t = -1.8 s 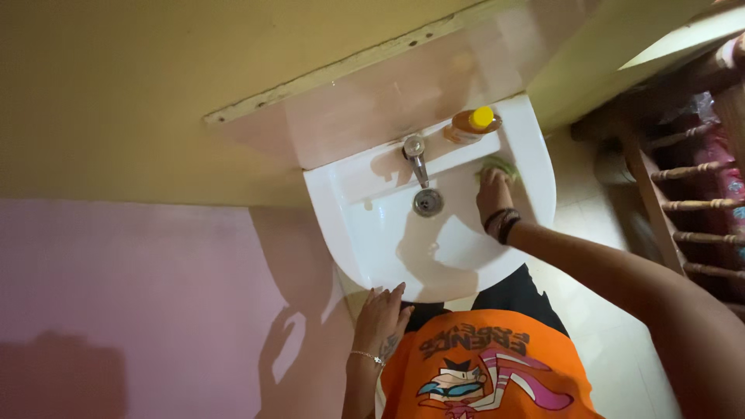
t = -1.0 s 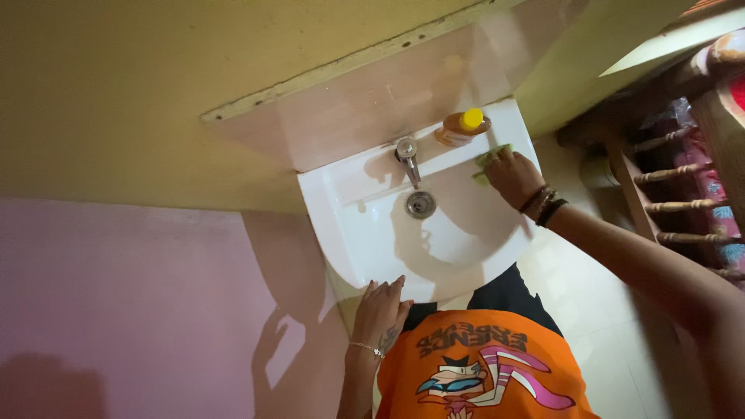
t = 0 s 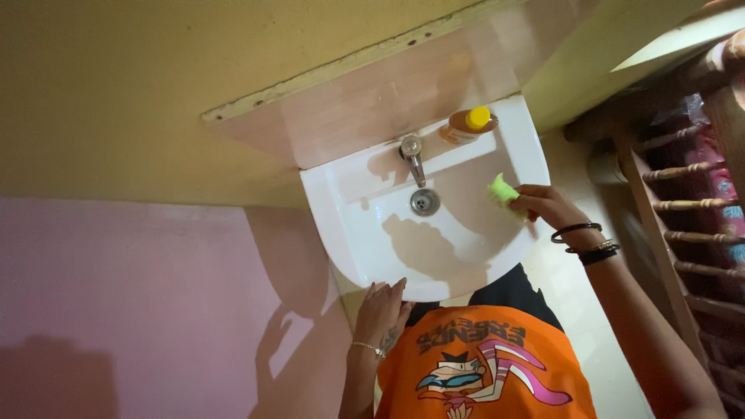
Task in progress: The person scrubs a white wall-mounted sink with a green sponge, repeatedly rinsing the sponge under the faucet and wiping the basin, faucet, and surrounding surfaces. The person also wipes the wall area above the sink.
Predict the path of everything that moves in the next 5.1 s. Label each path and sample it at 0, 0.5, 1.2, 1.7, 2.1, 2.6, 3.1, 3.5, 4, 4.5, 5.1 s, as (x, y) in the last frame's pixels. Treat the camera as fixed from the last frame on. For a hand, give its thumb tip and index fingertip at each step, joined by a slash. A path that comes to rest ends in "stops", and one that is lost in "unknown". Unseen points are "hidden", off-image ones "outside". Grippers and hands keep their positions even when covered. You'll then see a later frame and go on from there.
green sponge: (503, 191) (490, 163) (504, 198) (407, 262) (434, 205) (407, 195) (464, 170) (395, 196) (433, 180) (381, 195) (384, 161)
right hand: (517, 201)/(509, 202) (502, 171)/(505, 163) (512, 199)/(523, 199) (425, 270)/(429, 266) (447, 211)/(440, 213) (394, 205)/(403, 190) (444, 180)/(458, 172) (387, 203)/(387, 195) (421, 189)/(434, 174) (373, 202)/(378, 197) (376, 182)/(382, 166)

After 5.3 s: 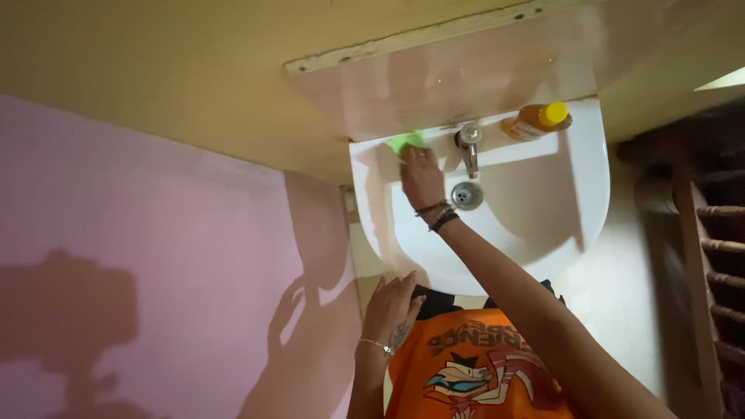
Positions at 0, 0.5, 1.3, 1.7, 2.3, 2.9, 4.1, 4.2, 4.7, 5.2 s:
green sponge: (406, 145) (402, 205) (439, 209) (429, 212) (498, 216) (452, 175) (411, 132) (424, 131) (367, 146) (364, 144)
left hand: (420, 297)/(411, 272) (416, 291)/(408, 268) (428, 247)/(423, 238) (412, 236)/(414, 226) (476, 247)/(477, 243) (452, 196)/(445, 190) (409, 162)/(408, 142) (424, 161)/(422, 147) (361, 171)/(359, 150) (361, 167)/(360, 151)
right hand: (402, 164)/(404, 152) (410, 216)/(413, 201) (448, 219)/(455, 214) (434, 235)/(424, 232) (492, 237)/(497, 237) (457, 192)/(442, 180) (422, 165)/(419, 139) (433, 163)/(438, 148) (378, 164)/(373, 150) (372, 164)/(367, 147)

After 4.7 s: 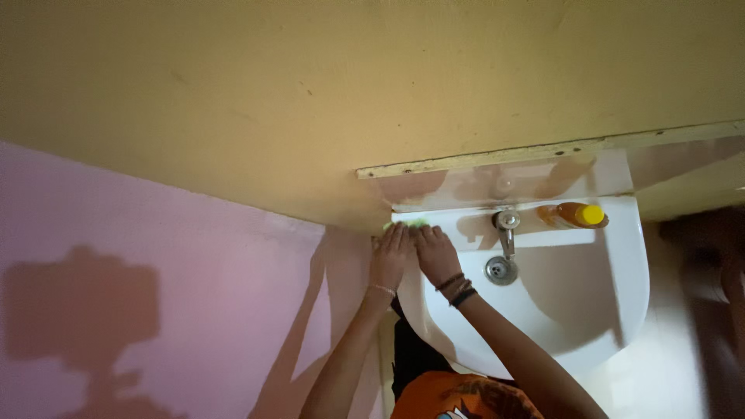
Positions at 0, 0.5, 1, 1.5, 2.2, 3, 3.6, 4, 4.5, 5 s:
green sponge: (411, 227) (409, 225) (438, 232) (457, 228) (462, 228) (418, 219) (413, 223) (410, 308) (527, 359) (459, 351)
left hand: (402, 248)/(403, 229) (402, 243)/(403, 229) (434, 252)/(439, 236) (454, 249)/(456, 232) (460, 248)/(464, 233) (418, 245)/(417, 226) (401, 242)/(405, 223) (405, 325)/(409, 314) (524, 383)/(526, 372) (456, 369)/(457, 357)
right hand: (419, 245)/(416, 232) (414, 246)/(411, 230) (454, 254)/(450, 232) (470, 249)/(469, 226) (473, 248)/(474, 227) (428, 244)/(422, 221) (421, 242)/(415, 227) (426, 328)/(414, 313) (561, 394)/(542, 369) (479, 382)/(468, 363)

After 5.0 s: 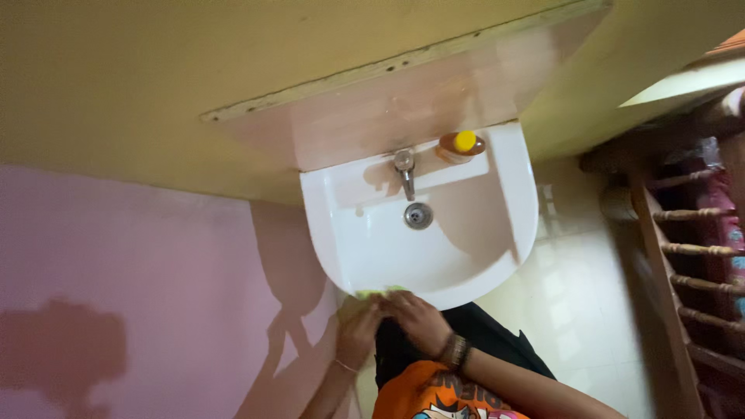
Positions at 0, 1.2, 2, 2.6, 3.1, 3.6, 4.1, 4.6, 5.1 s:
green sponge: (380, 294) (524, 220) (516, 246) (459, 280) (342, 264) (325, 195) (349, 197) (362, 191) (349, 178)
left hand: (378, 313)/(378, 301) (526, 239)/(527, 220) (514, 260)/(517, 250) (457, 296)/(464, 286) (339, 279)/(343, 268) (328, 213)/(326, 198) (348, 216)/(351, 201) (360, 202)/(365, 188) (349, 199)/(350, 185)
right hand: (401, 319)/(389, 303) (538, 239)/(530, 225) (526, 264)/(525, 251) (470, 298)/(468, 284) (356, 281)/(351, 271) (338, 206)/(330, 199) (365, 212)/(357, 195) (377, 208)/(375, 190) (363, 196)/(353, 180)

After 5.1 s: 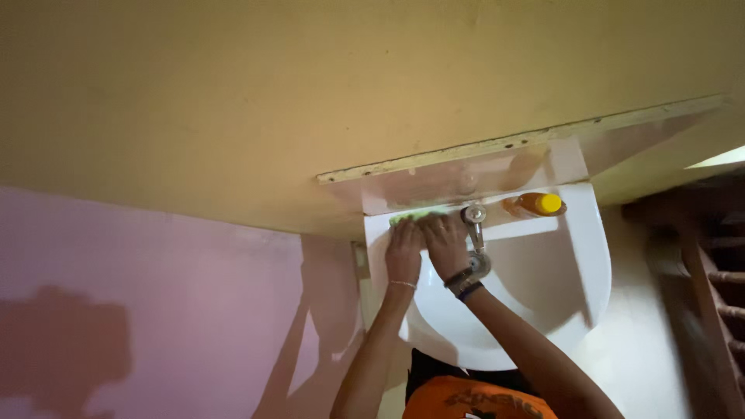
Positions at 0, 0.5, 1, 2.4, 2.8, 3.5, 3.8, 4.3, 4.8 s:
green sponge: (417, 220) (411, 237) stops
left hand: (414, 240)/(416, 226) (405, 256)/(409, 246) stops
right hand: (431, 239)/(423, 222) (424, 253)/(414, 239) stops

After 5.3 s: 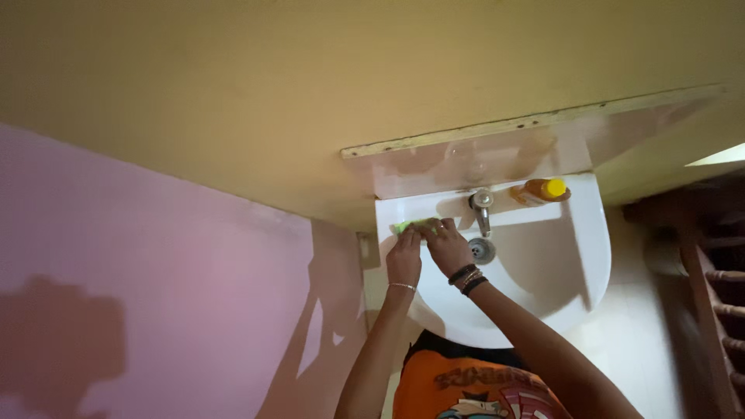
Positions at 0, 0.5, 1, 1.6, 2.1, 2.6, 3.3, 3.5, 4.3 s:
green sponge: (419, 227) (421, 227) (422, 229) (422, 229) (443, 211) (434, 210) (396, 226) (393, 209) (394, 214)
left hand: (413, 243)/(417, 234) (417, 242)/(420, 234) (417, 241)/(420, 233) (416, 241)/(420, 232) (436, 233)/(442, 217) (426, 230)/(429, 214) (385, 245)/(390, 228) (383, 221)/(385, 207) (386, 229)/(388, 214)
right hand: (432, 238)/(423, 229) (435, 238)/(427, 231) (436, 241)/(428, 231) (435, 240)/(428, 232) (456, 225)/(449, 212) (446, 226)/(438, 210) (411, 241)/(399, 229) (405, 226)/(397, 214) (406, 228)/(396, 220)

